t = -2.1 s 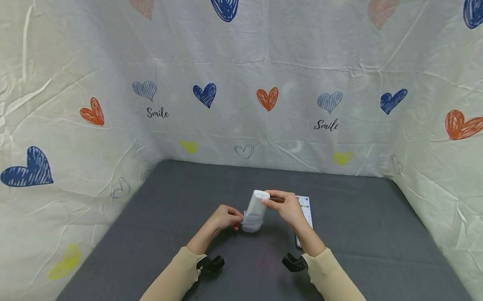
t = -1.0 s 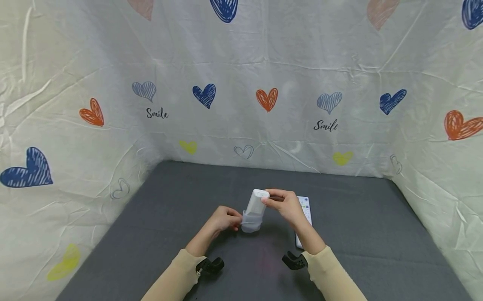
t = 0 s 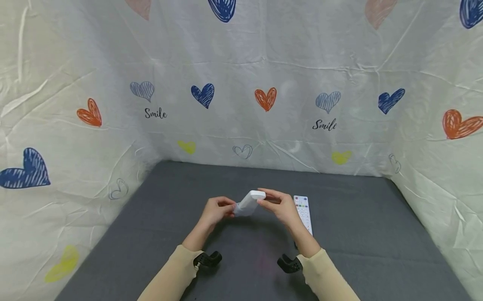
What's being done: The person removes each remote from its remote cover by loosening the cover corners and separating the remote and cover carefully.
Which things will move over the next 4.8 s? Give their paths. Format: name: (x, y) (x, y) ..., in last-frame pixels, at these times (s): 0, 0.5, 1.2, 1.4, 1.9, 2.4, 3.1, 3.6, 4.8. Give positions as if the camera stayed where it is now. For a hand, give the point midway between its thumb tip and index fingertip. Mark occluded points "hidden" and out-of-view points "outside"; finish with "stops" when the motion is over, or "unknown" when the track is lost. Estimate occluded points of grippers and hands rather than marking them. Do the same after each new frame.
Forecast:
small blue and white remote: (249, 202) (250, 201) (247, 209) (248, 210) (247, 211) stops
short translucent remote cover: (242, 209) (239, 204) (236, 198) (236, 198) (236, 196) (235, 197) (233, 195) stops
left hand: (222, 204) (219, 199) (216, 193) (217, 194) (217, 192) (216, 193) (213, 190) stops
right hand: (244, 194) (245, 197) (241, 205) (241, 206) (239, 211) stops

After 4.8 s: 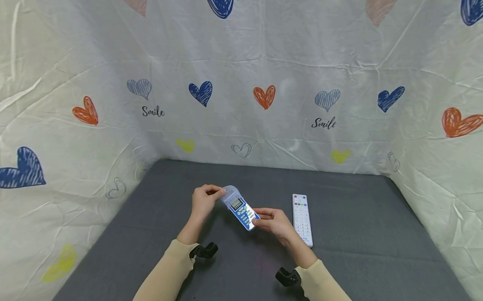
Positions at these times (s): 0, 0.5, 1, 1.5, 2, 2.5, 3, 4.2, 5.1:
short translucent remote cover: (230, 194) (228, 194) (227, 194) (223, 192) (223, 193) (223, 196) (222, 203) stops

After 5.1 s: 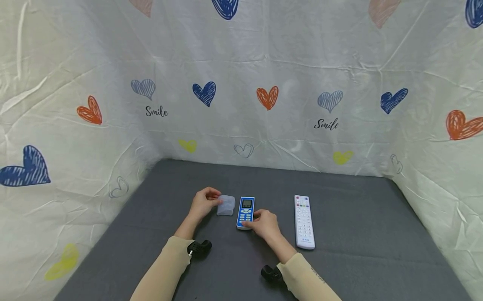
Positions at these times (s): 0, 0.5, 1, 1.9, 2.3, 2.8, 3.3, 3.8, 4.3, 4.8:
long white remote: (304, 222) (304, 222) (304, 222) (304, 222) (304, 222) (304, 222) (305, 217) (304, 207) (305, 201) (302, 213)
long translucent remote cover: (304, 223) (304, 223) (304, 223) (304, 223) (304, 223) (304, 223) (305, 219) (304, 208) (305, 203) (302, 215)
left hand: (208, 196) (208, 196) (221, 186) (274, 208) (280, 218) (281, 220) (281, 215) (281, 209) (281, 202) (279, 202)
right hand: (234, 217) (234, 217) (254, 207) (297, 209) (294, 216) (293, 216) (294, 212) (294, 204) stops

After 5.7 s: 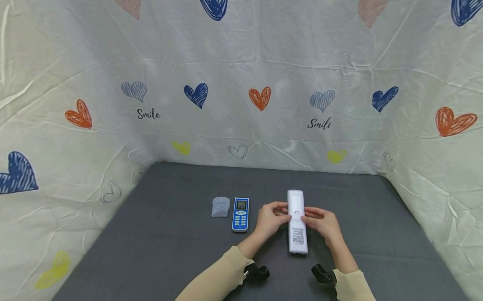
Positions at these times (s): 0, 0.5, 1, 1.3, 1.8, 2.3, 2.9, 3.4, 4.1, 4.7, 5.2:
left hand: (275, 208) (273, 212) (273, 214) (272, 215) (272, 209) (272, 200) (274, 200) (275, 195) (278, 191) stops
right hand: (286, 210) (285, 214) (285, 216) (285, 216) (285, 216) (285, 216) (285, 216) (286, 215) (288, 210) (289, 203) (292, 194)

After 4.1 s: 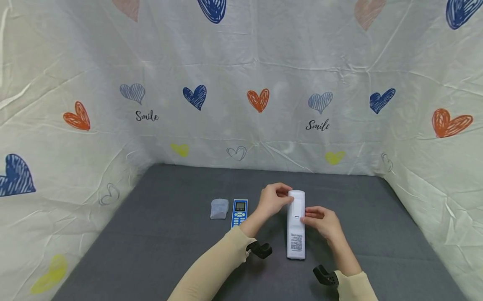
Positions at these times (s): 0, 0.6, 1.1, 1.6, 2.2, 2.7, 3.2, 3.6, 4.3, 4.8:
right hand: (287, 211) (288, 204) (290, 195) (289, 195) (291, 196) stops

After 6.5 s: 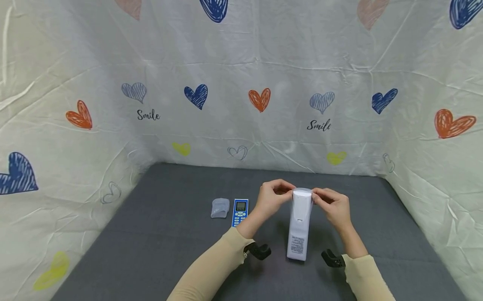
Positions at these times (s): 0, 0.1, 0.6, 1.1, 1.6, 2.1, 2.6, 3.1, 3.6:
long white remote: (300, 224) (300, 224) (299, 220) (298, 209) stops
long translucent remote cover: (300, 226) (300, 226) (299, 222) (298, 211) (299, 212) (300, 213) (299, 214) (299, 217) (299, 218)
left hand: (278, 189) (279, 188) (278, 186) (277, 180) (277, 186) (278, 188) (277, 194) (275, 199) (275, 201)
right hand: (296, 192) (296, 191) (295, 190) (296, 185) (296, 190) (295, 190) (296, 193) (294, 199) (294, 203)

